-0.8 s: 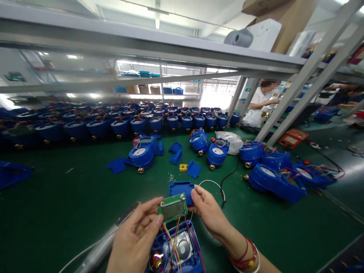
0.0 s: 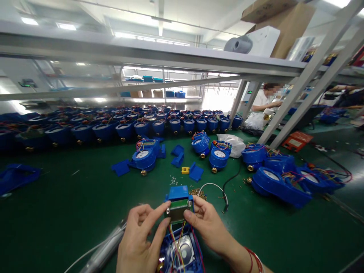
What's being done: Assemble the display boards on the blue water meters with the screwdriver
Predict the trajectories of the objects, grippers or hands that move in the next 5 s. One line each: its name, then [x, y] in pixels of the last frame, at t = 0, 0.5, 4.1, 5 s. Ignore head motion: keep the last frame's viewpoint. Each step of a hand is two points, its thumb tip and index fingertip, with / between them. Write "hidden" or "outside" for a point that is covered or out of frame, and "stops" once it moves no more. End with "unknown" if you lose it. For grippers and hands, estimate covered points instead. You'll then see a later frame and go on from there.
corded electric screwdriver: [104, 251] [104, 251] [155, 153] [141, 147]
left hand: [167, 218]/[163, 201] [174, 214]/[172, 204] [166, 156]/[160, 151] [149, 149]/[145, 146]
right hand: [184, 214]/[179, 202] [182, 213]/[182, 208] [184, 220]/[175, 215] [175, 179]/[174, 180]

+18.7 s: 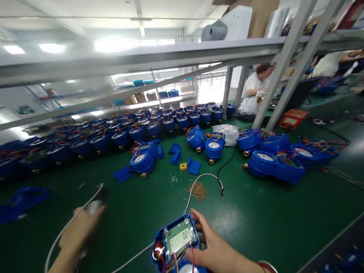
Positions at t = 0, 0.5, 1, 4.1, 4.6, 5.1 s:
green LCD display board: [180, 237] [187, 238] [210, 232] hidden hidden hidden
blue water meter: [178, 249] [181, 246] [205, 242] hidden hidden hidden
corded electric screwdriver: [88, 220] [65, 228] stops
right hand: [187, 257]/[191, 211] [195, 264]/[186, 236] [220, 254]/[206, 247] unknown

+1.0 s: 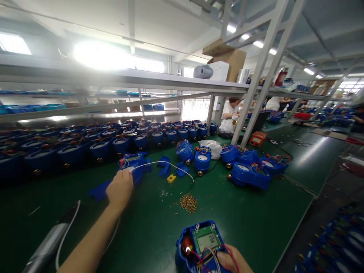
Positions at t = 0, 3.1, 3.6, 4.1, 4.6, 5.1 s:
green LCD display board: hidden hidden hidden outside [159, 255] [161, 265]

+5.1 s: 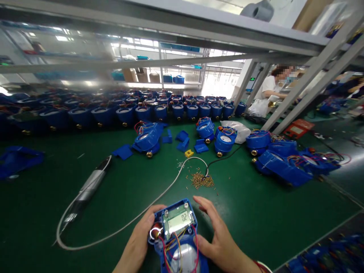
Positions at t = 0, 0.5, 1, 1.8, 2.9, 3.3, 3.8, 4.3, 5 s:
blue water meter: [179, 239] [177, 229] [179, 242] stops
green LCD display board: [178, 221] [181, 222] [172, 214] [176, 210] [171, 192] [170, 196] [173, 193] [173, 194] [175, 191]
blue plastic display holder: hidden [177, 208] [174, 196] [178, 193] [174, 180] [172, 182] [174, 180] stops
left hand: [154, 210]/[165, 208] [147, 203]/[159, 204] [166, 209]/[161, 199] [161, 215]/[160, 229] [161, 198]/[160, 214] [160, 200]/[165, 220] [163, 204]/[165, 221] [162, 205]/[162, 216] [163, 202]/[160, 213]
right hand: [195, 240]/[194, 202] [187, 242]/[181, 201] [190, 217]/[187, 188] [165, 211]/[168, 212] [165, 195]/[165, 191] [164, 196]/[165, 193] [166, 198]/[167, 193] stops

